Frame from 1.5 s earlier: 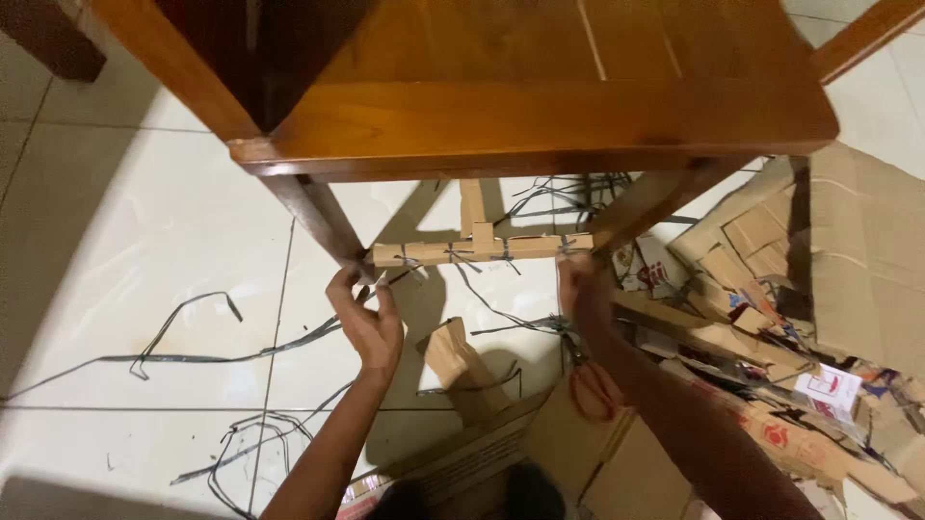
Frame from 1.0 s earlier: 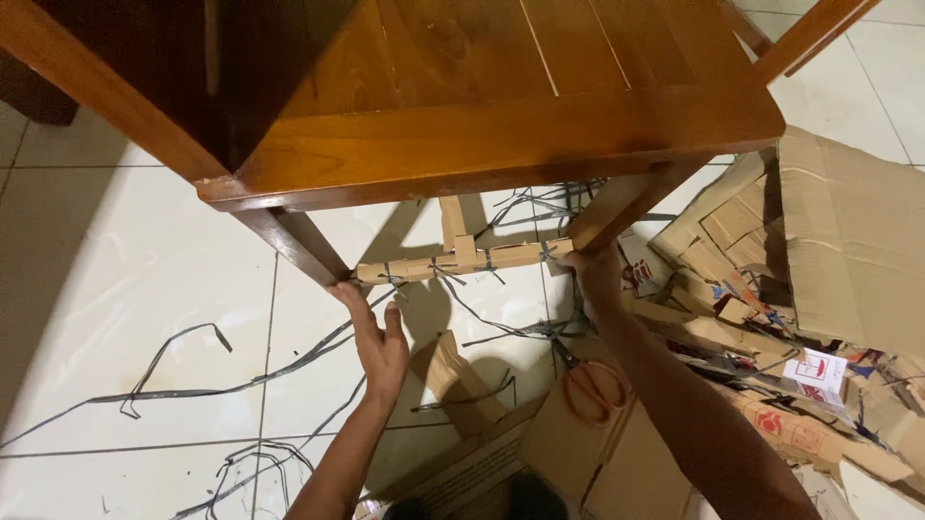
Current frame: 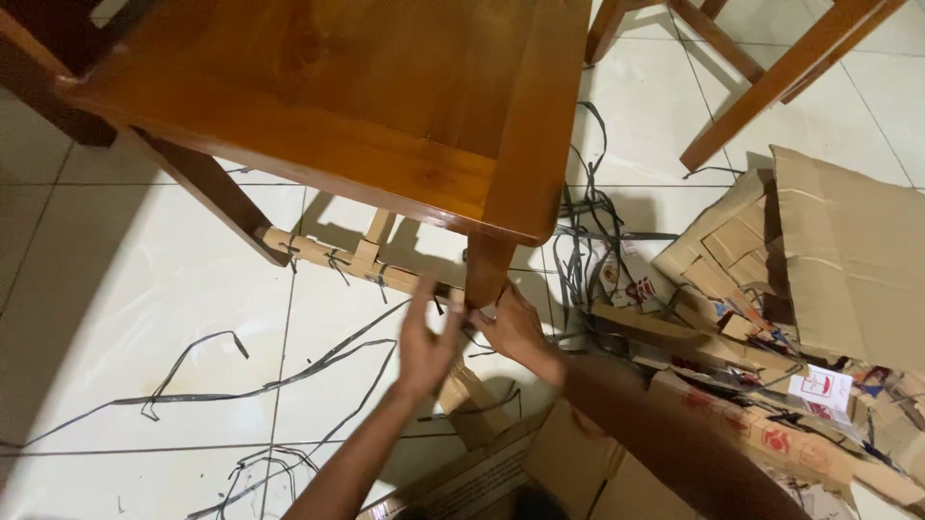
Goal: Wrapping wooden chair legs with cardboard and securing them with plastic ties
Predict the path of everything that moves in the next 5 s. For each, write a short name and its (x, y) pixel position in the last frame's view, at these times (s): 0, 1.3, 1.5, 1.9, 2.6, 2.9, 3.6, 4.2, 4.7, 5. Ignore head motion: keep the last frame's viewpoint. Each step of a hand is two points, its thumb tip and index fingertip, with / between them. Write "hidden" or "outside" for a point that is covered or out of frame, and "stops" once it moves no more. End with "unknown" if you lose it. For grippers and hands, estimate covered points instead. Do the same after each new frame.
wooden chair: (347, 116) (311, 128) stops
cardboard strip with red symbols: (752, 430) (752, 430) (752, 430) (752, 430) (707, 377) (624, 399) (504, 284) (498, 271) (492, 273) (497, 262)
left hand: (460, 305)/(436, 271) (604, 404)/(613, 401) (625, 420)/(631, 405) (624, 447)/(628, 429) (576, 408)/(587, 398) (564, 389)/(566, 344) (477, 305)/(456, 276) (508, 293)/(468, 255) (518, 294)/(492, 257) (516, 295)/(485, 251)
right hand: (473, 310)/(488, 287) (613, 404)/(602, 403) (683, 442)/(683, 444) (703, 485)/(711, 483) (704, 407)/(698, 374) (624, 351)/(618, 339) (489, 311)/(515, 265) (483, 307)/(508, 243) (469, 297)/(481, 243) (467, 292)/(486, 242)

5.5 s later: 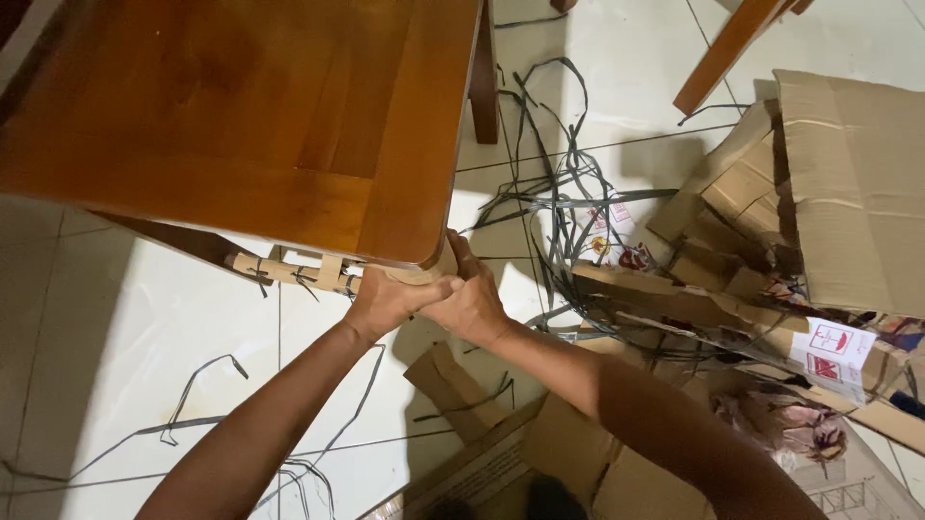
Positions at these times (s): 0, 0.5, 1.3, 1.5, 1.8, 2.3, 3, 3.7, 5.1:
cardboard strip with red symbols: (426, 273) (429, 276) (456, 270) (500, 282) (577, 319) (587, 328) (600, 302) (583, 175) (439, 272)
cardboard strip with label and red print: (788, 368) (788, 368) (788, 368) (788, 368) (788, 368) (763, 341) (824, 307) (725, 302) (695, 345)
left hand: (461, 288)/(439, 242) (460, 295)/(455, 262) (484, 331)/(417, 274) (531, 372)/(523, 356) (625, 383)/(622, 364) (612, 369)/(612, 351) (633, 346)/(629, 320) (601, 256)/(605, 231) (490, 286)/(440, 236)
right hand: (407, 291)/(438, 227) (421, 302)/(445, 269) (477, 328)/(508, 272) (539, 351)/(563, 311) (590, 392)/(619, 335) (816, 381)/(814, 349) (921, 409)/(899, 407) (663, 340)/(667, 312) (456, 304)/(467, 270)

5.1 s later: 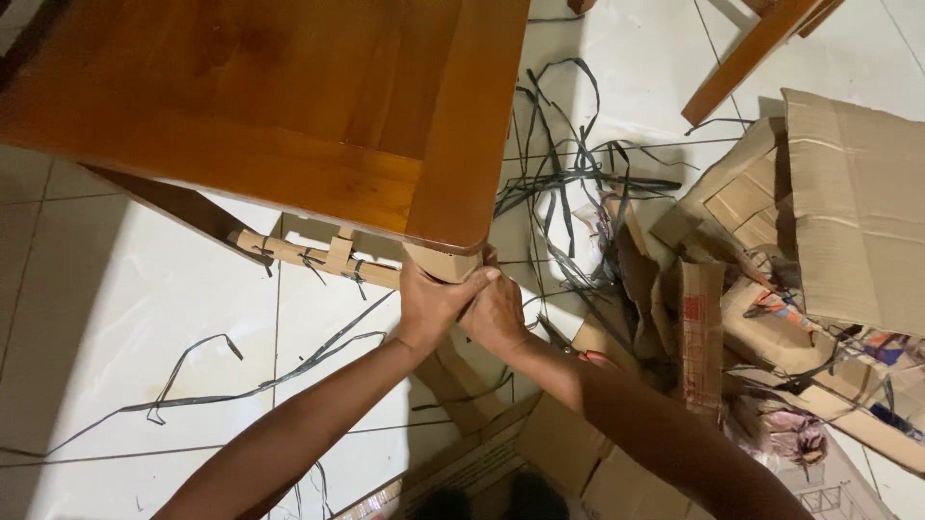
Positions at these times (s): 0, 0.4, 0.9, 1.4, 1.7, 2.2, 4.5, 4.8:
cardboard strip with red symbols: (444, 266) (445, 267) (442, 271) (444, 269) (439, 272) (439, 265) (455, 298) (455, 285)
left hand: (501, 277)/(452, 227) (493, 291)/(466, 250) (486, 293)/(462, 246) (433, 249)/(453, 236) (477, 291)/(461, 250) (477, 287)/(463, 250) (417, 261)/(448, 259) (458, 289)/(456, 260)
right hand: (461, 297)/(473, 264) (453, 298)/(453, 266) (448, 306)/(454, 272) (500, 303)/(498, 293) (521, 346)/(517, 345) (524, 378)/(515, 369) (581, 249)/(592, 241) (600, 239)/(599, 239)

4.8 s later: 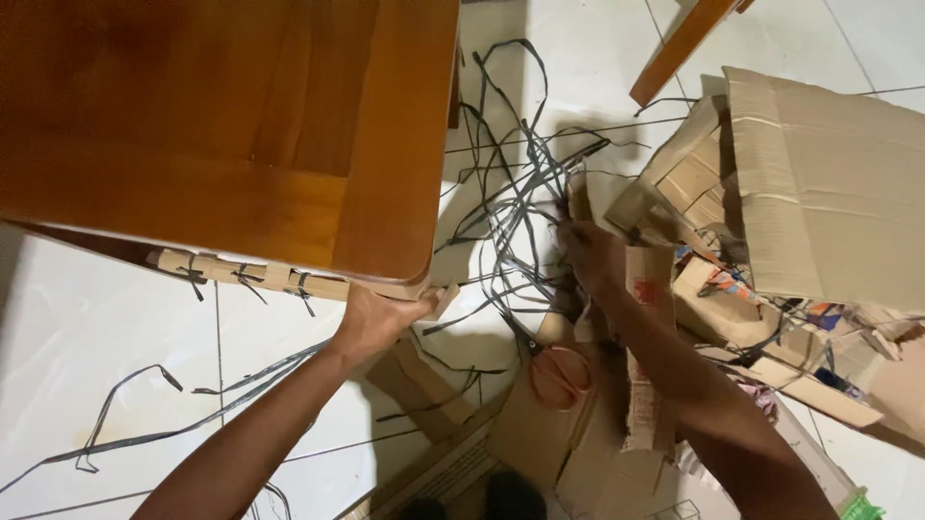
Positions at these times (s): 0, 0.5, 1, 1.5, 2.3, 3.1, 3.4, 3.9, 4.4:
wooden chair: (231, 130) (231, 130) (231, 130) (231, 130) (231, 130) (231, 130) (204, 145) (192, 153) (208, 178)
cardboard strip with red symbols: (419, 295) (409, 279) (410, 276) (403, 276) (391, 284) (393, 286) (403, 291) (337, 323) (343, 330)
short black plastic tie: (564, 214) (535, 254) (607, 137) (500, 280) (472, 341) (467, 363) stops
left hand: (422, 299)/(418, 268) (446, 303)/(426, 264) (447, 308)/(429, 266) (441, 306)/(423, 265) (431, 312)/(415, 278) (433, 327)/(418, 276) (414, 330)/(403, 277) (315, 342)/(342, 328) (342, 358)/(352, 341)
right hand: (564, 236)/(564, 236) (524, 246)/(512, 224) (607, 204)/(600, 227) (489, 299)/(493, 287) (463, 358)/(461, 356) (502, 253)/(497, 258) (510, 279)/(506, 285) (500, 299)/(492, 295) (560, 234)/(563, 229)

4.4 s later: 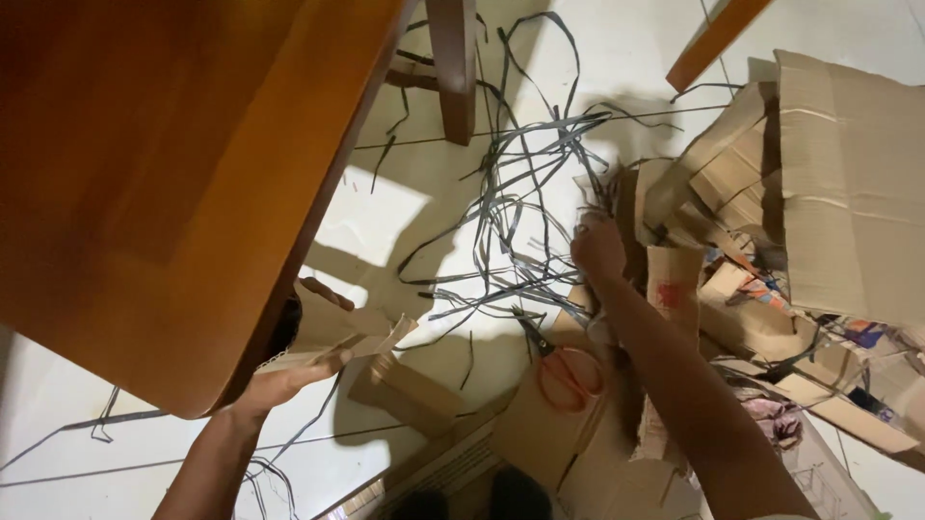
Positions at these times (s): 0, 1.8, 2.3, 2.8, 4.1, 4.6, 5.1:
cardboard strip with red symbols: (335, 329) (354, 333) (354, 335) (361, 323) (312, 350) (295, 361) (297, 364)
black plastic tie: (596, 202) (519, 243) (538, 211) (415, 268) (304, 372) (233, 414) (253, 385)
left hand: (331, 359)/(346, 339) (299, 327)/(346, 313) (256, 341)/(321, 318) (289, 304)/(346, 294) (327, 381)/(287, 313) (248, 367)/(246, 340) (257, 363)/(265, 357)
right hand: (578, 234)/(582, 228) (513, 236)/(523, 253) (540, 216)/(531, 214) (433, 273)/(420, 263) (298, 381)/(290, 334) (291, 386)/(290, 346) (269, 386)/(288, 339)

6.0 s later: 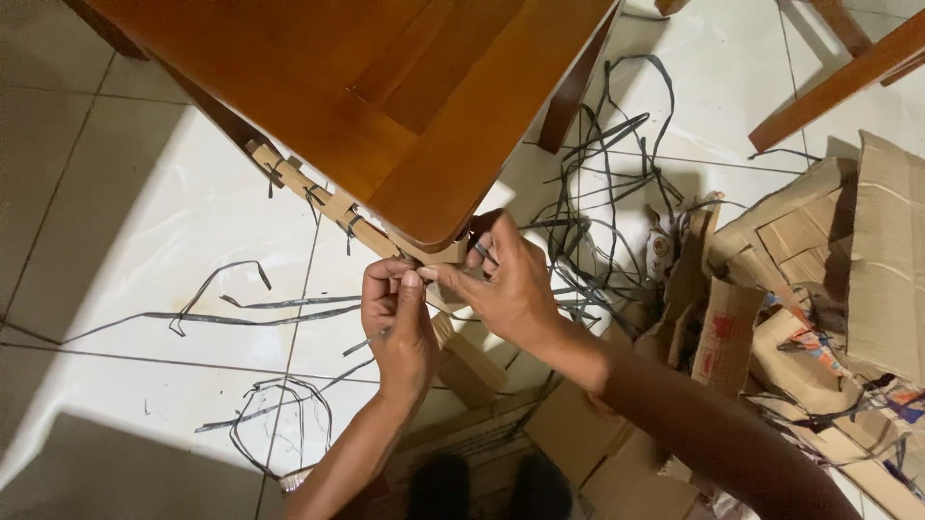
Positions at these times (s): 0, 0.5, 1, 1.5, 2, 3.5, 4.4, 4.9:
black plastic tie: (421, 270) (437, 279) (457, 268) (457, 277) (461, 280) (443, 276) (431, 284) (434, 272)
left hand: (415, 272)/(410, 263) (440, 278)/(440, 276) (456, 276)/(456, 272) (447, 274)/(447, 279) (464, 283)/(452, 278) (447, 295)/(447, 289) (413, 293)/(427, 295) (425, 284)/(441, 281)
right hand: (433, 268)/(475, 250) (440, 265)/(481, 260) (474, 271)/(464, 263) (463, 298)/(454, 300) (475, 297)/(465, 296) (449, 270)/(449, 282) (451, 285)/(439, 280) (451, 287)/(446, 280)

